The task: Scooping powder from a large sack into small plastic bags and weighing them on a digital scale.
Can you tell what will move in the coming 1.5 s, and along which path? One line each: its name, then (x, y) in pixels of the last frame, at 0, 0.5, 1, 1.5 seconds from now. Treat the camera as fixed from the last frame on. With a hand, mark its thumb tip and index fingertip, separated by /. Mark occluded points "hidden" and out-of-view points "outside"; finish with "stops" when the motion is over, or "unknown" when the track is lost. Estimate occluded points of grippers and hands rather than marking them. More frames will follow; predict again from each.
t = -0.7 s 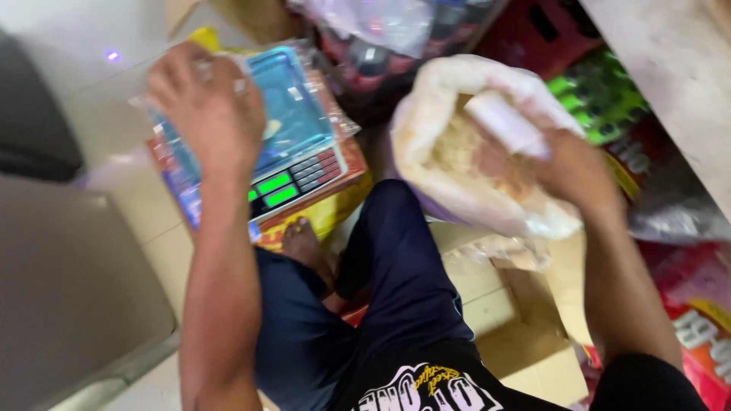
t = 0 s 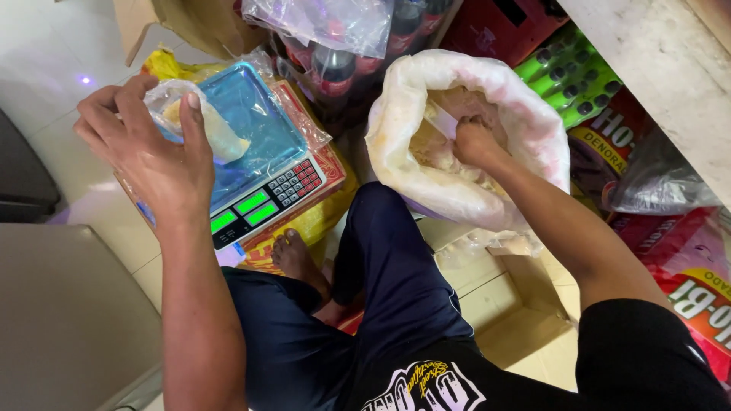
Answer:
white plastic scoop: (443, 121) (455, 128) (467, 119) (256, 81)
left hand: (190, 94)/(155, 77) (136, 96)/(132, 93) (110, 98)/(128, 98) (135, 102)/(140, 106)
right hand: (455, 143)/(466, 127) (475, 155)/(480, 140) (493, 157)/(502, 123) (320, 98)/(295, 55)

